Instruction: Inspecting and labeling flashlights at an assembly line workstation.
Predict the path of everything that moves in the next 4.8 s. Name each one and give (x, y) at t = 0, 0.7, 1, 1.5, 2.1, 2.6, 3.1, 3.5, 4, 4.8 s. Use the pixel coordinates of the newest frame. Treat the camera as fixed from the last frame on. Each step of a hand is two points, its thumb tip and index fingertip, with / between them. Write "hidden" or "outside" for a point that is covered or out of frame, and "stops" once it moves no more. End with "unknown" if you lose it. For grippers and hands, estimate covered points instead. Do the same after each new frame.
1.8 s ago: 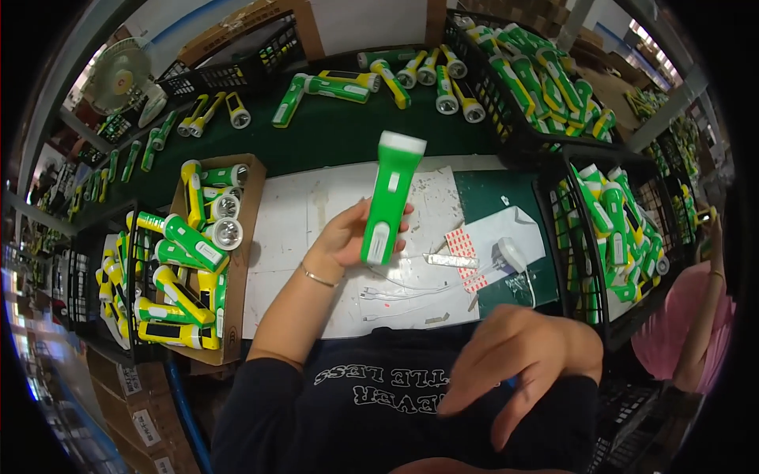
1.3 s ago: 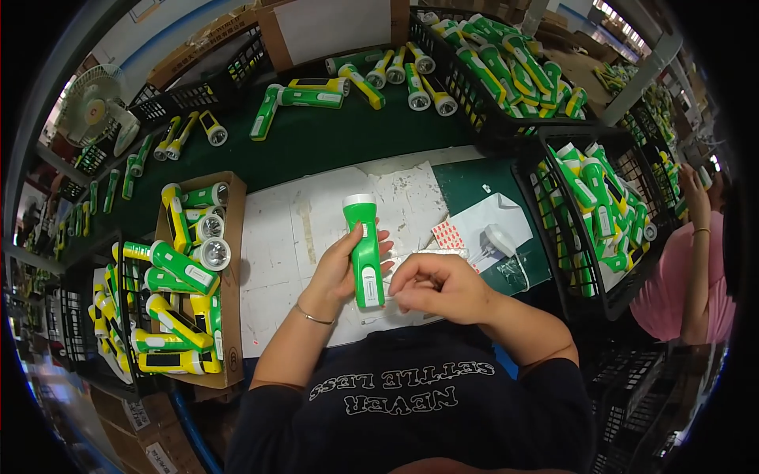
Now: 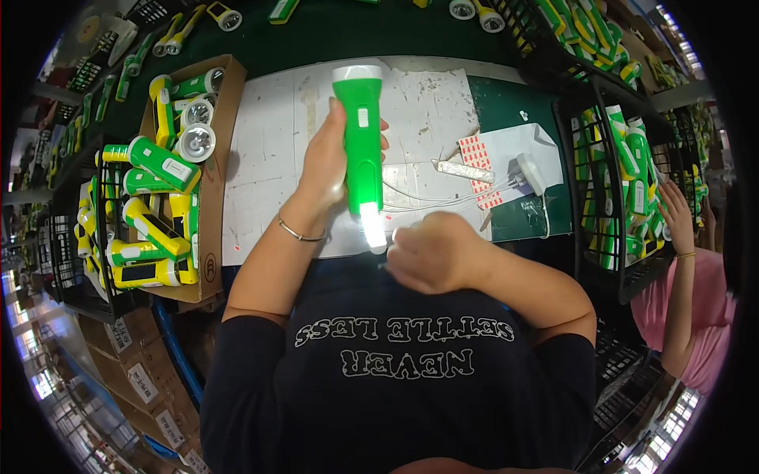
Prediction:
green and yellow flashlight: (363, 154) (382, 168) (395, 165) (371, 164) (390, 155) (394, 138) (358, 117) (404, 113) (631, 152) (627, 147)
green and yellow flashlight: outside outside outside outside outside outside outside outside outside (368, 22)
white charging cable: (415, 201) (415, 201) (415, 201) (395, 193) (423, 156) (424, 152) (401, 178) (404, 183) (408, 191) (408, 191)
thin metal pick tool: hidden (465, 129) (461, 132) (454, 138) (447, 144) (446, 148) (423, 175) hidden hidden hidden
left hand: (332, 101)/(380, 123) (405, 168)/(397, 144) (343, 198)/(349, 166) (355, 234)/(368, 162) (385, 209)/(377, 142) (372, 183)/(371, 123) (366, 156)/(337, 108) (415, 177)/(402, 111) (371, 73)/(366, 40) (354, 29)/outside
right hand: (395, 268)/(413, 263) (430, 144)/(444, 135) (443, 186)/(438, 124) (387, 188)/(394, 166) (421, 157)/(421, 161) (418, 151)/(426, 160) (403, 188)/(412, 172) (418, 191)/(427, 173) (625, 181)/(634, 202) (648, 176)/(647, 177)

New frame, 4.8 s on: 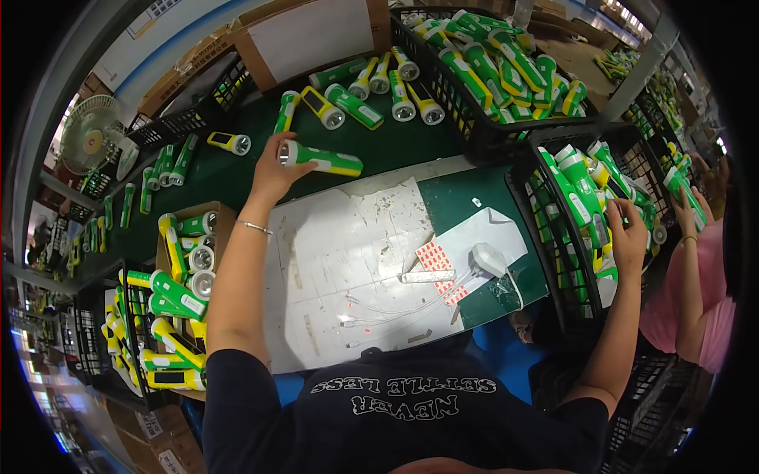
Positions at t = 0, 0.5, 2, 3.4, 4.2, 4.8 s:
green and yellow flashlight: (319, 159) (352, 270) (350, 282) (332, 291) (346, 290) (321, 279)
white charging cable: (379, 305) (379, 305) (379, 305) (379, 305) (379, 305) (358, 285)
flat silver utility knife: (427, 276) (427, 276) hidden (419, 270) (429, 243) (437, 223)
left hand: (311, 165)/(294, 136) (324, 227)/(364, 230) (344, 256)/(357, 257) (330, 265)/(341, 259) (311, 318)/(310, 293) (335, 309)/(317, 272)
right hand: (611, 206)/(611, 206) (379, 322)/(375, 319) (376, 303)/(381, 301) (429, 270)/(428, 253) (395, 283)/(382, 248) (354, 288)/(356, 277)

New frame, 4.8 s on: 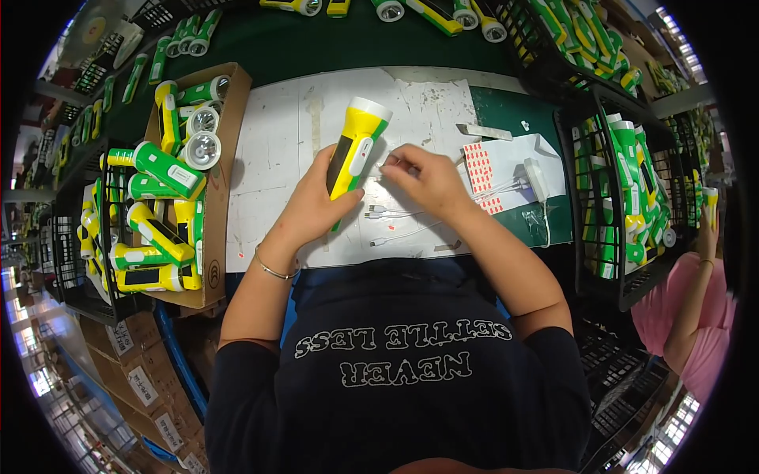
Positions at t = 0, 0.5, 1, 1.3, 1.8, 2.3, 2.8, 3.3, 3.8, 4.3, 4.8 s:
green and yellow flashlight: (355, 154) (385, 154) (348, 124) (394, 124) (680, 190) (580, 176) outside (512, 78) (640, 140) (639, 166) (645, 165)
white charging cable: (389, 174) (412, 162) (404, 171) (410, 184) (420, 204) stops
thin metal pick tool: hidden (428, 146) (426, 162) hidden hidden hidden hidden hidden hidden hidden hidden
left hand: (360, 195)/(345, 151) (377, 197)/(365, 147) (362, 164)/(342, 124) (392, 157)/(394, 116) (398, 80)/(392, 70) (543, 202)/(566, 154) outside (497, 81)/(493, 33) (474, 43)/(467, 15) (384, 20)/outside (352, 39)/(360, 12)
right hand: (385, 176)/(388, 165) (407, 165)/(408, 166) (405, 173)/(409, 166) (410, 199)/(415, 167) (655, 199)/(663, 192) (581, 224)/(597, 192) (601, 206)/(608, 174) (598, 205)/(610, 168) (628, 175)/(633, 172) (625, 186)/(643, 185) (613, 185)/(631, 173)

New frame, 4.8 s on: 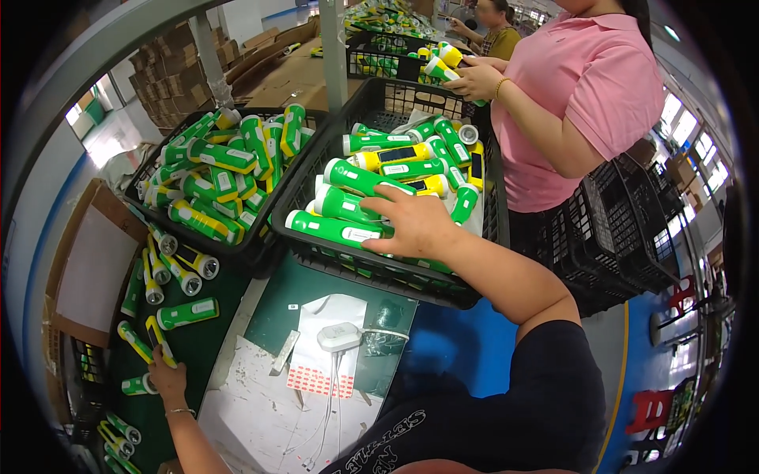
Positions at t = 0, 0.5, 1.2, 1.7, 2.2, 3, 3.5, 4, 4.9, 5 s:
green and yellow flashlight: (160, 341) (181, 394) (241, 447) (252, 453) (254, 449) (264, 460) (274, 463) (266, 462) (257, 438) (238, 443)
white charging cable: (323, 427) (323, 427) (323, 427) (323, 427) (323, 427) (323, 427) (323, 427) (300, 439) (277, 427) (286, 435)
thin metal pick tool: hidden hidden (337, 353) (301, 407) (278, 442) hidden hidden hidden (272, 419) hidden
left hand: (176, 369)/(156, 347) (159, 397)/(150, 387) (216, 425)/(232, 404) (223, 436)/(242, 423) (229, 434)/(241, 421) (252, 443)/(248, 430) outside/(268, 471) (287, 466)/(260, 451) (279, 448)/(243, 444) (265, 450)/(236, 446)
right hand: (372, 244)/(371, 204) (411, 203)/(407, 169) (340, 363)/(322, 345) unknown

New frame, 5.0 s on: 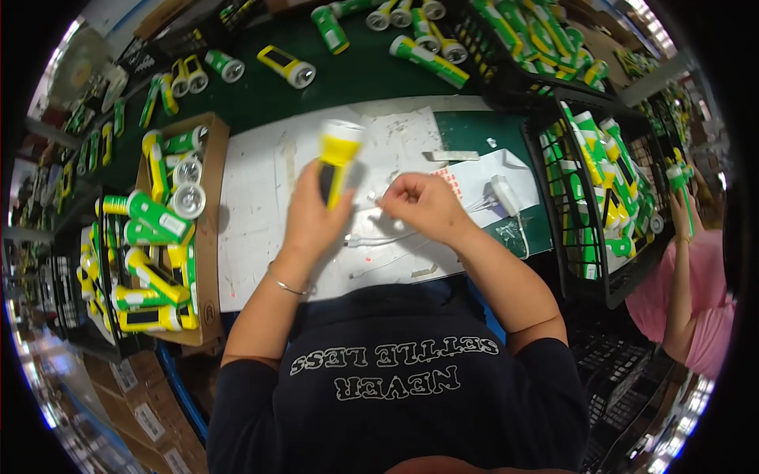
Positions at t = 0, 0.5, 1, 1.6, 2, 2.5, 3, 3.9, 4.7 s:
green and yellow flashlight: (336, 162) (626, 111) (591, 156) stops
green and yellow flashlight: (286, 66) (286, 66) (298, 64) (276, 59) (428, 136) (437, 175) (401, 194) (360, 184) (392, 239)
white charging cable: (382, 204) (408, 238) stops
left hand: (348, 193)/(328, 163) (348, 128)/(343, 106) (299, 82)/(290, 64) (251, 72)/(232, 57) (328, 92)/(373, 82) (346, 155)/(379, 149) (336, 157)/(364, 162) (351, 163)/(376, 174) (380, 169)/(394, 160)
right hand: (380, 204)/(390, 203) (607, 152)/(601, 164) (599, 187)/(606, 193) (612, 185)/(617, 183) (487, 224)/(488, 192) (390, 218)/(378, 244) (374, 250)/(363, 263) (406, 219)/(404, 217) (375, 290)/(367, 295)

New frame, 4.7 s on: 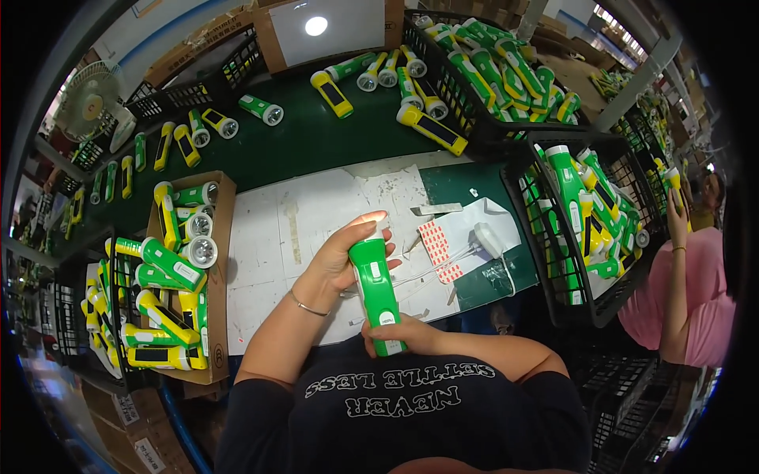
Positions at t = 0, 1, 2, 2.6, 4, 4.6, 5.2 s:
green and yellow flashlight: (376, 284) (360, 257) (348, 256) (367, 254) (353, 244) (355, 241) (375, 294)
white charging cable: (409, 278) (409, 278) (409, 278) (409, 278) (375, 259) (374, 248) (365, 260)
left hand: (368, 225)/(382, 216) (356, 232)/(367, 234) (359, 246)/(352, 224) (354, 286)/(353, 246) (348, 279)/(332, 239) (355, 274)/(335, 236) (383, 328)/(387, 289)
right hand: (368, 332)/(362, 338) (387, 279)/(378, 301) (366, 280)/(398, 283) (395, 269)/(384, 219) (373, 261)/(376, 261) (371, 253)/(375, 256) (393, 241)/(389, 238)

